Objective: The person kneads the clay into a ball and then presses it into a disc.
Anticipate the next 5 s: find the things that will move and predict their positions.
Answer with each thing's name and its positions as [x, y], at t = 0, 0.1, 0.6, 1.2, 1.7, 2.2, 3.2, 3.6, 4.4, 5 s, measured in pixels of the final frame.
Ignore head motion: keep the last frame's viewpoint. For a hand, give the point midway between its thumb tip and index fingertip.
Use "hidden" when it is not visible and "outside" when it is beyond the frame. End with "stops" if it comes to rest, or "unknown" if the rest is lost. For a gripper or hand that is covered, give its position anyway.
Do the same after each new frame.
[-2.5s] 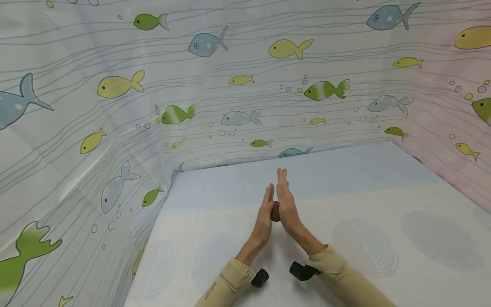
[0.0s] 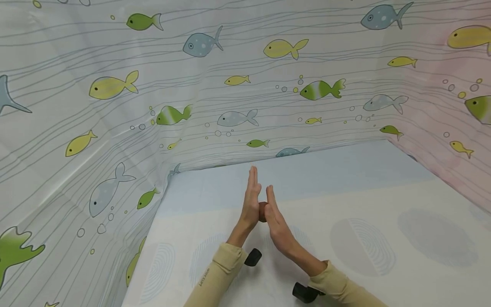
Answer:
brown clay ball: [263, 211] [263, 212] [271, 211] [278, 209] [278, 211] [274, 213] [262, 215] [265, 213] [275, 211] [273, 213]
left hand: [251, 175] [252, 176] [262, 185] [269, 191] [271, 190] [267, 183] [252, 177] [255, 184] [265, 195] [264, 188]
right hand: [264, 197] [264, 195] [273, 184] [280, 173] [278, 180] [272, 189] [263, 200] [267, 192] [278, 179] [274, 188]

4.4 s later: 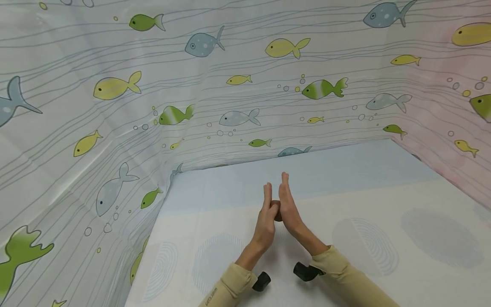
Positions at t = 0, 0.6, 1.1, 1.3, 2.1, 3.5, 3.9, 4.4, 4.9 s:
brown clay ball: [277, 211] [275, 212] [269, 213] [268, 213] [273, 211] [272, 212] [269, 214] [266, 214] [271, 212]
left hand: [268, 194] [266, 187] [258, 182] [257, 183] [262, 191] [264, 182] [261, 181] [257, 183] [260, 192]
right hand: [280, 179] [276, 187] [270, 197] [268, 197] [274, 183] [272, 191] [270, 197] [267, 195] [273, 183]

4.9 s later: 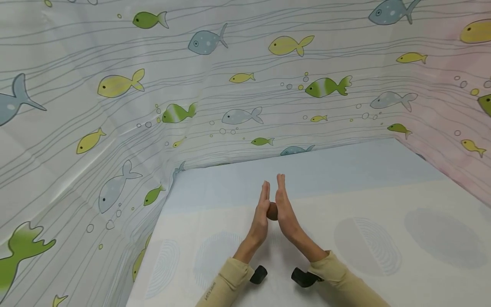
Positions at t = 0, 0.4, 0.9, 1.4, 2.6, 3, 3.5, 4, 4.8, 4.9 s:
left hand: [262, 191] [267, 194] [263, 189] [254, 177] [263, 193] [263, 190] [256, 179] [252, 181] [260, 190] [261, 192]
right hand: [275, 182] [278, 178] [274, 185] [265, 194] [277, 178] [273, 184] [263, 208] [267, 194] [273, 180] [274, 179]

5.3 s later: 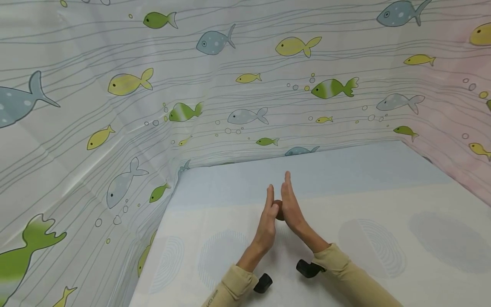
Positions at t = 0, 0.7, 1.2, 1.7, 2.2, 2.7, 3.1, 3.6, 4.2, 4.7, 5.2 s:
left hand: [269, 196] [266, 185] [263, 184] [268, 190] [275, 197] [273, 191] [265, 180] [259, 184] [267, 196] [269, 199] [273, 193]
right hand: [282, 178] [277, 191] [273, 195] [279, 182] unknown

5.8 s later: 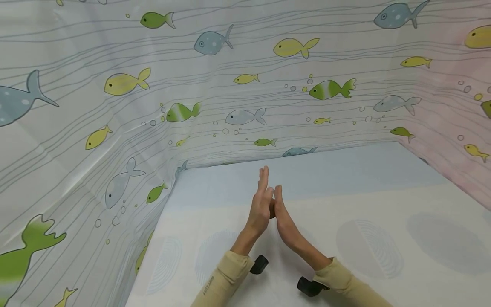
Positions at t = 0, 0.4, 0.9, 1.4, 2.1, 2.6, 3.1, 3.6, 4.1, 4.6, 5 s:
brown clay ball: [272, 209] [274, 209] [283, 209] [283, 211] [275, 212] [265, 214] [269, 211] [279, 210] [275, 209] stops
left hand: [264, 178] [264, 186] [277, 200] [275, 198] [265, 184] [255, 181] [258, 191] [270, 196] [266, 182] [259, 181] [260, 188]
right hand: [275, 192] [277, 190] [290, 177] [287, 183] [279, 193] [269, 201] [273, 189] [283, 180] [278, 190] [273, 196] [275, 187]

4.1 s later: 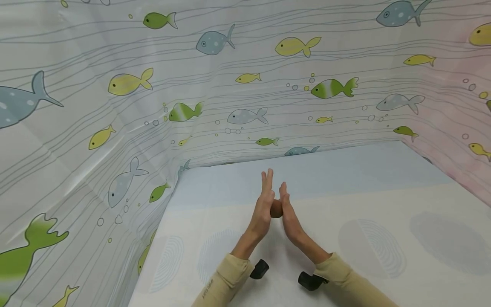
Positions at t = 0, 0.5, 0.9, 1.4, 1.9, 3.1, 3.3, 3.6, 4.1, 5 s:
left hand: [267, 181] [261, 180] [261, 187] [271, 196] [264, 185] [261, 191] [265, 193] [270, 196] [267, 188] [262, 184]

